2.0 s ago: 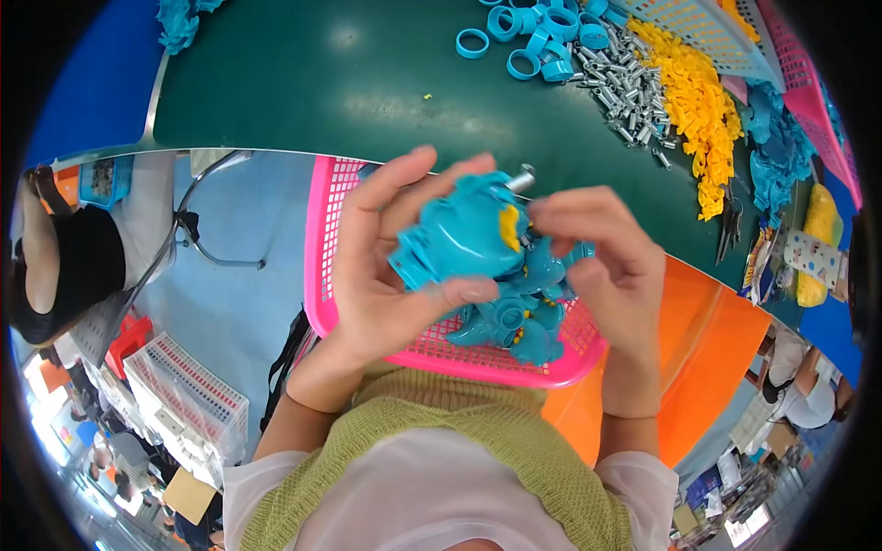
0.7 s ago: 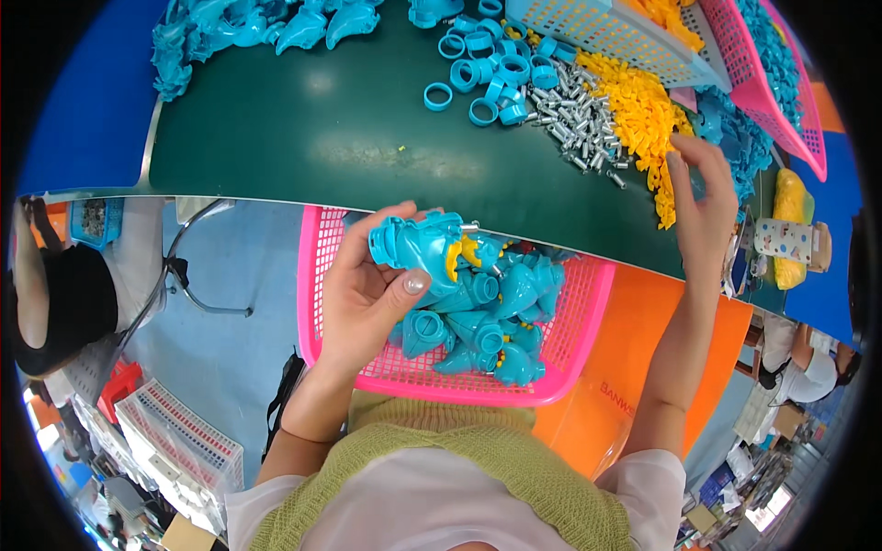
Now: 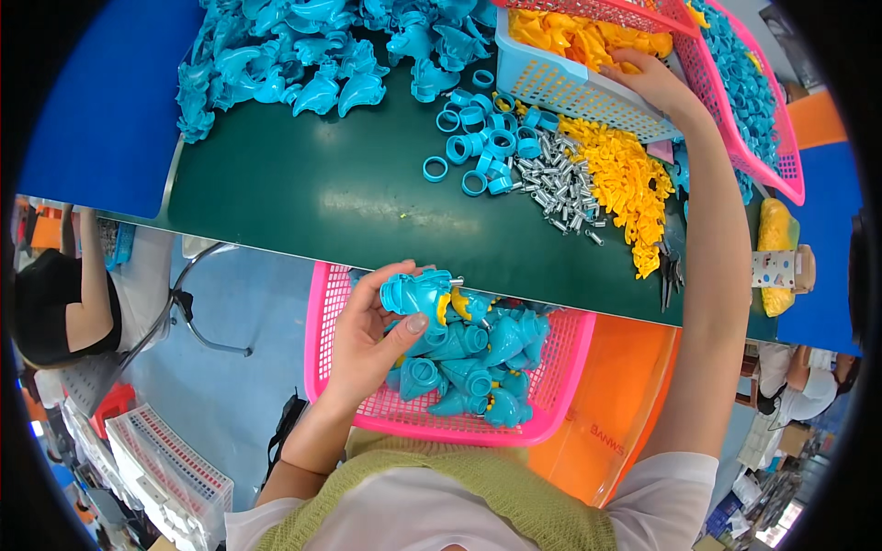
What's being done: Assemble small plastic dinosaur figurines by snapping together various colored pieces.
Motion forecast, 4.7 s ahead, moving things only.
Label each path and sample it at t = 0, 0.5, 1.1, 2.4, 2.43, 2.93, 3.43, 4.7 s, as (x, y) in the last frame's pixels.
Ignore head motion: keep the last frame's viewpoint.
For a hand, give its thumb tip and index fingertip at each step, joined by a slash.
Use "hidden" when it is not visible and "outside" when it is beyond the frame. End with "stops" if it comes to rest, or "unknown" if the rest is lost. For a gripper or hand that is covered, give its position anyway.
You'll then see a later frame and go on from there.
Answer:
blue dinosaur body half with spring and yellow spikes: (419, 296) (412, 296) (404, 296) (381, 205) stops
red basket of metal springs: (606, 11) (606, 11) (606, 11) (606, 11) (606, 11) outside outside (487, 81)
bunch of yellow plastic shells: hidden hidden (654, 78) (509, 164) (511, 165) (500, 174) (502, 183) hidden
right hand: (598, 70)/(612, 57) (611, 67)/(621, 51) (666, 66)/(664, 57) (496, 254)/(487, 217) (486, 257)/(477, 220) (486, 224)/(486, 189) (504, 216)/(503, 187) (570, 190)/(573, 139)

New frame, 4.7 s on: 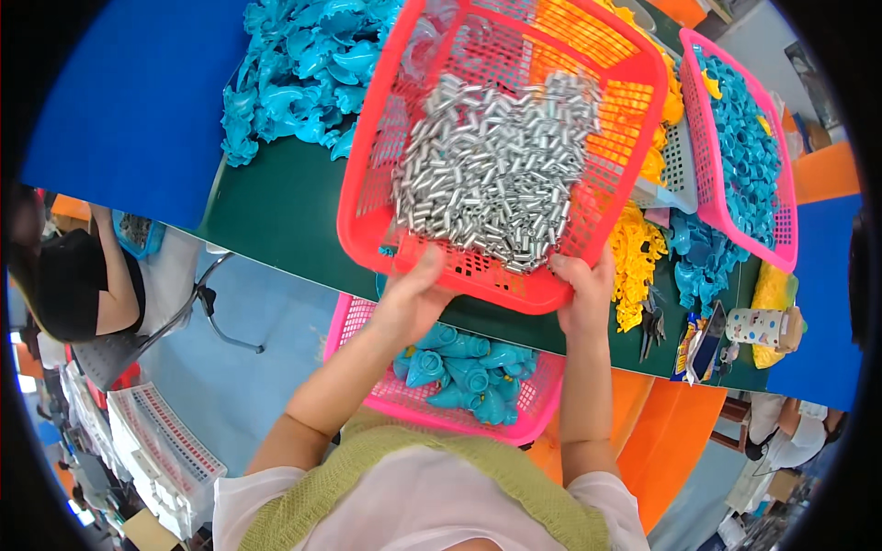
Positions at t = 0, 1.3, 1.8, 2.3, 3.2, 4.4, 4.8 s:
red basket of metal springs: (503, 145) (346, 189) (343, 177) (340, 171) (313, 133) (336, 16) outside
handful of metal springs: hidden hidden (339, 169) (508, 144) hidden hidden hidden
left hand: (443, 260)/(452, 221) (356, 301)/(352, 272) (361, 285)/(354, 256) (335, 281)/(332, 263) (272, 276)/(271, 225) (291, 77)/(304, 63) (364, 7)/(374, 2)
right hand: (557, 261)/(568, 213) (320, 271)/(318, 205) (330, 209)/(333, 189) (481, 151)/(484, 138) (549, 134)/(537, 101) (400, 74)/(419, 33) (497, 68)/(496, 38)

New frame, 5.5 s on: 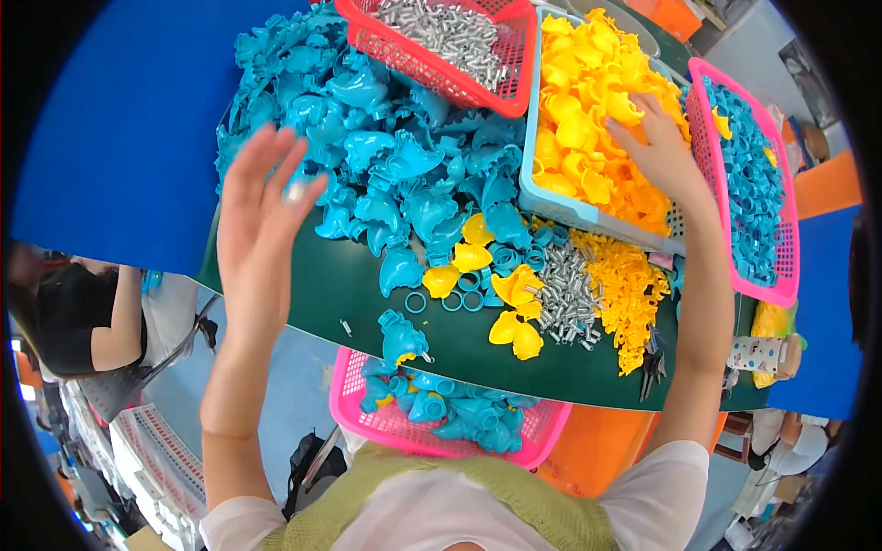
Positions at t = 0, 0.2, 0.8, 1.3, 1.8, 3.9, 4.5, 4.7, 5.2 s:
blue dinosaur body half with spring and yellow spikes: (401, 339) (401, 339) (408, 324) (397, 340) (434, 357) (440, 364) (464, 381) (444, 364) (466, 366)
yellow dinosaur belly piece: (721, 124) (721, 124) (687, 107) (508, 304) (482, 343) (434, 336) (448, 380) (435, 369) (442, 377)
left hand: (295, 189)/(274, 136) (303, 308)/(286, 262) (395, 340)/(378, 297) (381, 327)/(376, 311) (447, 384)/(427, 318) (452, 392)/(425, 324) (458, 406)/(458, 337) (430, 377)/(438, 333) (445, 385)/(454, 333)
right hand: (613, 124)/(629, 97) (637, 111)/(643, 104) (689, 137)/(696, 114) (519, 324)/(523, 296) (489, 370)/(501, 351) (510, 362)/(520, 329) (553, 352)/(556, 328) (682, 304)/(691, 295) (713, 323)/(722, 329)

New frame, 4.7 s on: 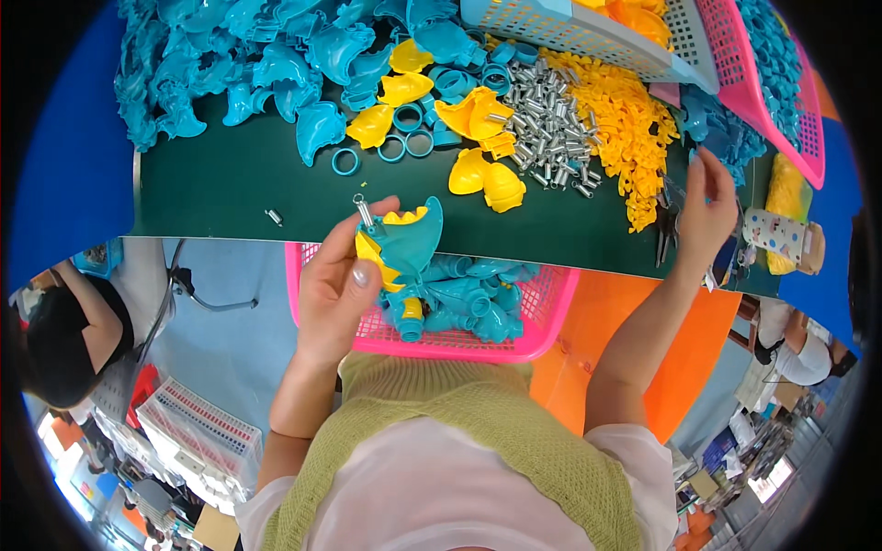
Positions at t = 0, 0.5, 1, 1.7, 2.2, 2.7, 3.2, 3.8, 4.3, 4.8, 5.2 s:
blue dinosaur body half with spring and yellow spikes: (407, 242) (421, 244) (431, 250) (422, 258) (424, 260) (434, 262) (429, 262) (426, 263) (425, 255) (421, 261) (420, 264)
yellow dinosaur belly piece: (373, 258) (391, 264) (415, 280) (420, 293) (422, 294) (430, 296) (429, 297) (429, 296) (428, 289) (402, 292) (404, 298)
blue dinosaur body half: hidden (721, 188) (494, 213) (474, 241) (468, 247) (466, 250) (457, 245) (454, 242) (446, 233) (451, 268) (450, 270)
left hand: (374, 267)/(383, 207) (395, 274)/(402, 204) (435, 304)/(413, 211) (441, 316)/(404, 229) (439, 314)/(407, 231) (440, 310)/(417, 231) (437, 319)/(414, 234) (434, 316)/(411, 233) (431, 303)/(412, 233) (353, 272)/(357, 228) (224, 266)/(190, 239)
right hand: (690, 161)/(699, 153) (724, 191)/(733, 200) (503, 230)/(511, 176) (480, 299)/(465, 186) (474, 311)/(460, 193) (469, 315)/(464, 199) (453, 313)/(454, 195) (454, 317)/(452, 192) (443, 309)/(447, 188) (432, 338)/(431, 184) (433, 344)/(425, 198)

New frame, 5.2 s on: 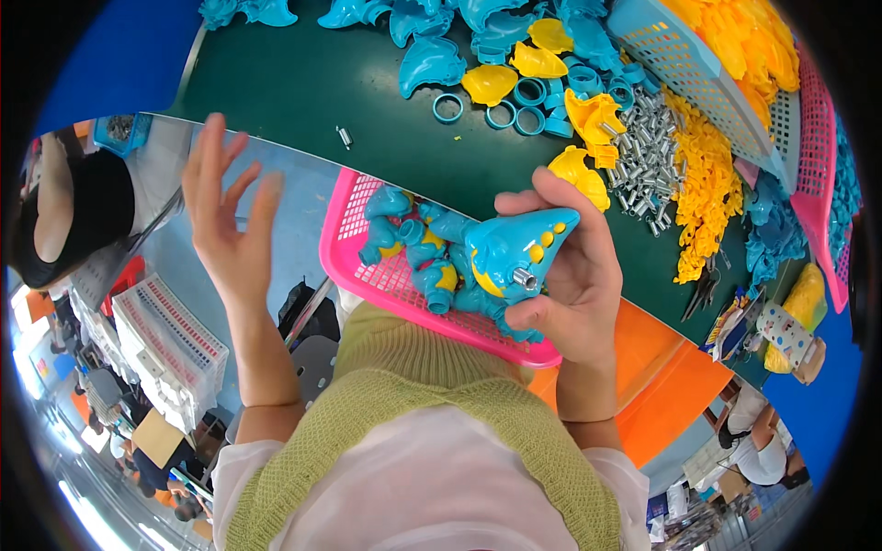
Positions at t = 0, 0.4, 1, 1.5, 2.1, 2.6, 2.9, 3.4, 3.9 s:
blue dinosaur body half with spring and yellow spikes: (513, 245) (509, 244) (515, 262) (510, 263) (487, 292) (480, 288) (485, 288) (483, 228) (490, 240)
yellow dinosaur belly piece: (484, 274) (473, 268) hidden hidden hidden hidden hidden (499, 245) (504, 260)
blue dinosaur body half: (543, 263) (523, 278) (523, 287) (520, 284) (490, 266) (486, 267) (488, 263) (470, 217) (480, 229)
left hand: (277, 169)/(245, 127) (487, 323)/(498, 211) (498, 313)/(516, 230) (501, 319)/(519, 223) (482, 337)/(504, 225) (487, 331)/(503, 246) (484, 351)/(490, 235) (418, 175)/(509, 202) (439, 193)/(486, 216)
right hand: (496, 332)/(540, 180) (520, 337)/(547, 204) (514, 310)/(542, 243) (505, 306)/(540, 236) (499, 318)/(538, 243) (492, 332)/(525, 262) (516, 327)/(545, 257) (644, 230)/(653, 212) (635, 226)/(644, 218)

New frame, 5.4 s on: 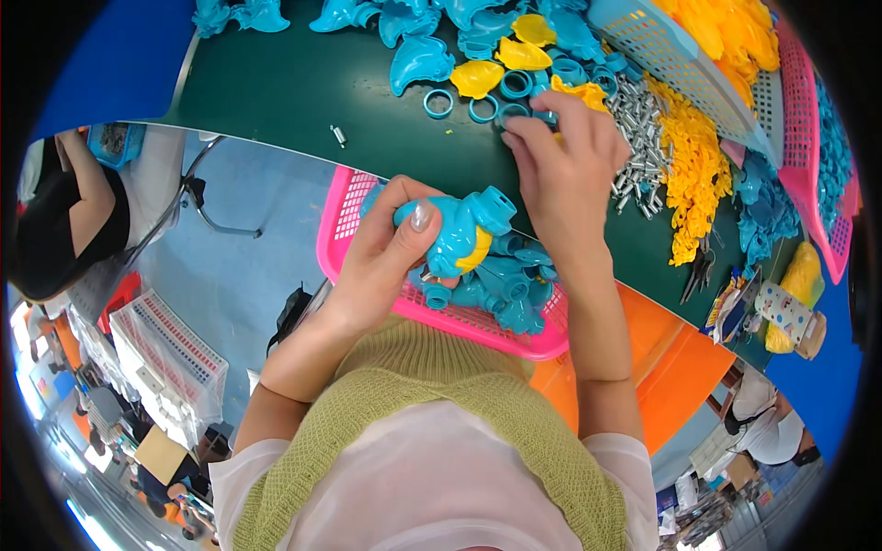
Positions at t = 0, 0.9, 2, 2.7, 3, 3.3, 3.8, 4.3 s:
blue dinosaur body half with spring and yellow spikes: (456, 231) (463, 261) (421, 250) (421, 250) hidden hidden hidden hidden
yellow dinosaur belly piece: (475, 249) hidden hidden (428, 235) hidden hidden hidden hidden
blue dinosaur body half: (449, 222) (457, 248) (425, 243) (425, 243) hidden hidden hidden hidden
blue plastic ring: (513, 117) (533, 251) hidden hidden hidden hidden hidden hidden
blue dinosaur body half: (420, 62) (420, 62) (420, 62) (478, 107) (507, 176) (511, 190) (488, 204) (497, 249)
left hand: (426, 206)/(447, 207) (463, 273)/(456, 231) (408, 173)/(402, 133) (467, 150)/(449, 126) (502, 294)/(517, 218) (486, 287)/(513, 221) (491, 248)/(494, 150) (511, 298)/(521, 186)
right hand: (522, 137)/(524, 123) (532, 283)/(543, 222) (558, 225)/(548, 212) (559, 228)/(560, 198) (520, 236)/(550, 185) (529, 217)/(544, 181) (621, 201)/(635, 188) (636, 209)/(651, 195)

